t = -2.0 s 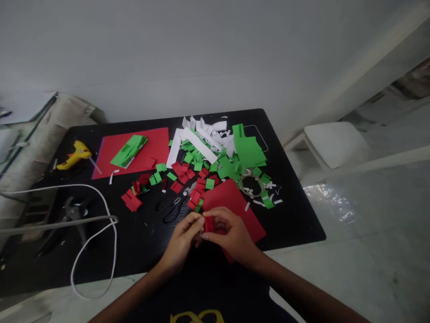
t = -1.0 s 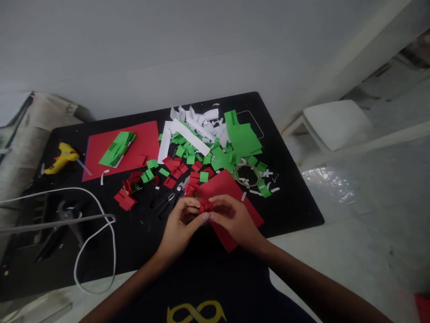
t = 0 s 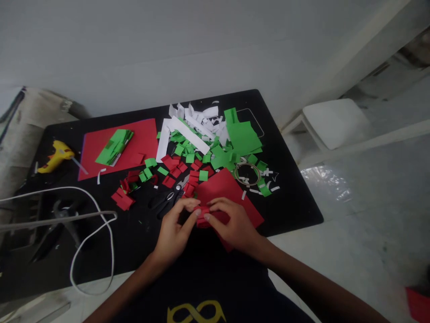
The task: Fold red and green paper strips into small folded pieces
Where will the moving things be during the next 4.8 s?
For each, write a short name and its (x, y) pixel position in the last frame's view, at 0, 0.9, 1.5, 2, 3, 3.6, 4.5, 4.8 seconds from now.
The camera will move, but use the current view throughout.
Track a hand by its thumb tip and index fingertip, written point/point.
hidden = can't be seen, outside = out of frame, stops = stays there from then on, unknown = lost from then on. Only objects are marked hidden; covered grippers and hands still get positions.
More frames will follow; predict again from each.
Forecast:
folded red paper strip: (203, 216) (202, 214) (202, 213) (201, 211) (199, 207) (197, 201) stops
left hand: (199, 210)/(199, 204) (197, 210)/(198, 207) (201, 212)/(203, 209) (193, 211)/(198, 209) (195, 208)/(193, 202) (197, 207)/(192, 202) (195, 202)/(193, 200) (195, 202)/(194, 201)
right hand: (205, 214)/(206, 215) (207, 211)/(203, 209) (207, 211)/(203, 207) (209, 209)/(203, 208) (201, 209)/(204, 203) (199, 205)/(202, 200) stops

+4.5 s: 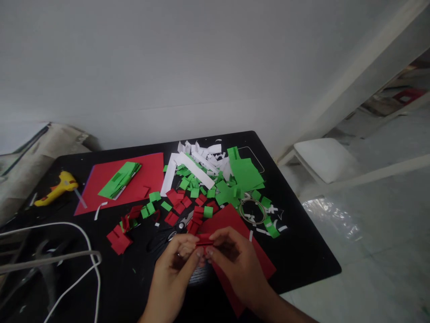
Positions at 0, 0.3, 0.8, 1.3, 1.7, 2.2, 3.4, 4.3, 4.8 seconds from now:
folded red paper strip: (204, 241) (205, 242) (206, 240) (205, 237) (202, 240) (206, 240) (204, 244) (203, 258) (202, 260)
left hand: (203, 247)/(199, 242) (203, 246)/(199, 244) (205, 244)/(199, 241) (202, 244)/(198, 241) (200, 241)/(203, 240) (203, 238)/(203, 243) (201, 252)/(198, 241) (200, 252)/(199, 248) (192, 251)/(200, 256)
right hand: (206, 249)/(210, 243) (205, 249)/(209, 241) (203, 248)/(209, 236) (207, 246)/(208, 230) (204, 242)/(205, 239) (204, 239)/(214, 234) (201, 254)/(203, 239) (201, 253)/(204, 249) (206, 251)/(204, 248)

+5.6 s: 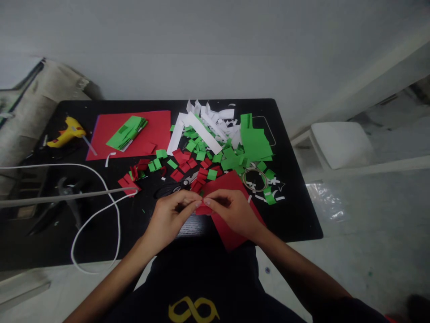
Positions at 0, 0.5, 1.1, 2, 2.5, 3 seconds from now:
folded red paper strip: (203, 208) (204, 205) (202, 202) (208, 226) (209, 256) hidden
left hand: (201, 203)/(202, 202) (199, 204)/(202, 203) (200, 206)/(199, 200) (206, 224)/(201, 234) (213, 253)/(200, 262) (208, 274)/(202, 278)
right hand: (204, 201)/(201, 203) (204, 203)/(203, 199) (203, 208)/(206, 198) (204, 234)/(210, 243) (207, 259)/(216, 269) (209, 278)/(225, 283)

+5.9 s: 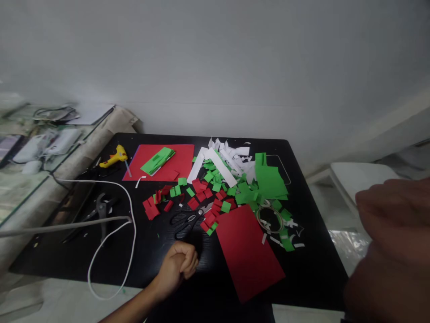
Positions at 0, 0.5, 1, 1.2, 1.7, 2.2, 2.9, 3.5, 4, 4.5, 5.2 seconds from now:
red paper sheet: (247, 251) (247, 251) (247, 251) (247, 251) (247, 247) (240, 250) (248, 242) stops
left hand: (191, 264)/(179, 270) (188, 249)/(173, 280) (189, 230)/(172, 278) (194, 224)/(184, 246) (223, 255)/(220, 266) (218, 250)/(214, 262) (203, 230)/(196, 215) (196, 227)/(204, 218) (199, 224)/(205, 215) (197, 218)/(200, 217) (199, 217)/(199, 214)

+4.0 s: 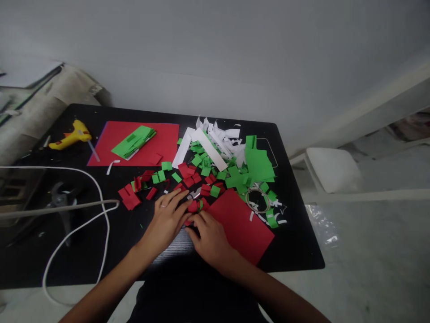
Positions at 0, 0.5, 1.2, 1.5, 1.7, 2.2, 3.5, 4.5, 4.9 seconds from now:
small folded red paper piece: (193, 206) (193, 206) (189, 200) (196, 211) (199, 210) (202, 216) (192, 215) hidden hidden
left hand: (187, 211)/(194, 202) (185, 206)/(189, 204) (187, 204)/(187, 201) (195, 210)/(193, 212) (199, 210)/(197, 212) (203, 214)/(199, 216) (190, 222)/(191, 225) (201, 220)/(208, 216) (201, 223)/(210, 219)
right hand: (188, 228)/(189, 224) (187, 226)/(188, 226) (188, 225)/(189, 225) (194, 219)/(194, 203) (198, 215)/(198, 209) (207, 214)/(199, 211) (215, 207)/(211, 203) (207, 215)/(209, 201) (208, 212)/(212, 197)

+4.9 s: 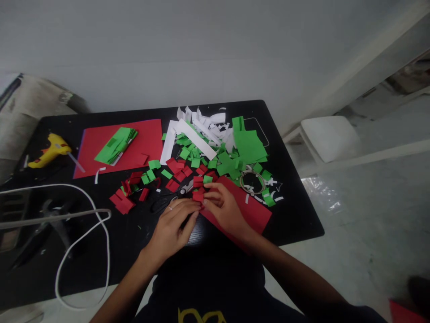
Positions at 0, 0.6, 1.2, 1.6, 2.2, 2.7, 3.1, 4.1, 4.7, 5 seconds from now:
small folded red paper piece: hidden (197, 214) (193, 210) (194, 210) (210, 204) (208, 203) (205, 204) (203, 213) stops
small folded red paper piece: (201, 199) (194, 205) (193, 207) (194, 208) (209, 203) (207, 201) (205, 201) (202, 209) stops
small folded red paper piece: (198, 181) (198, 181) (198, 181) (198, 181) (198, 179) (198, 190) (195, 205) (201, 206) stops
left hand: (196, 215)/(204, 210) (195, 209)/(198, 199) (192, 202)/(190, 200) (194, 203)/(192, 201) (198, 182)/(201, 176) (191, 188)/(191, 186) (195, 204)/(194, 203) (201, 204)/(195, 204) (199, 206)/(199, 199) (199, 204)/(198, 199)
right hand: (202, 202)/(204, 188) (199, 206)/(198, 196) (197, 205)/(199, 205) (201, 207)/(202, 205) (215, 202)/(214, 199) (213, 201)/(213, 199) (210, 202)/(210, 199) (207, 208)/(205, 205) (205, 210)/(203, 206) (204, 204)/(203, 204)

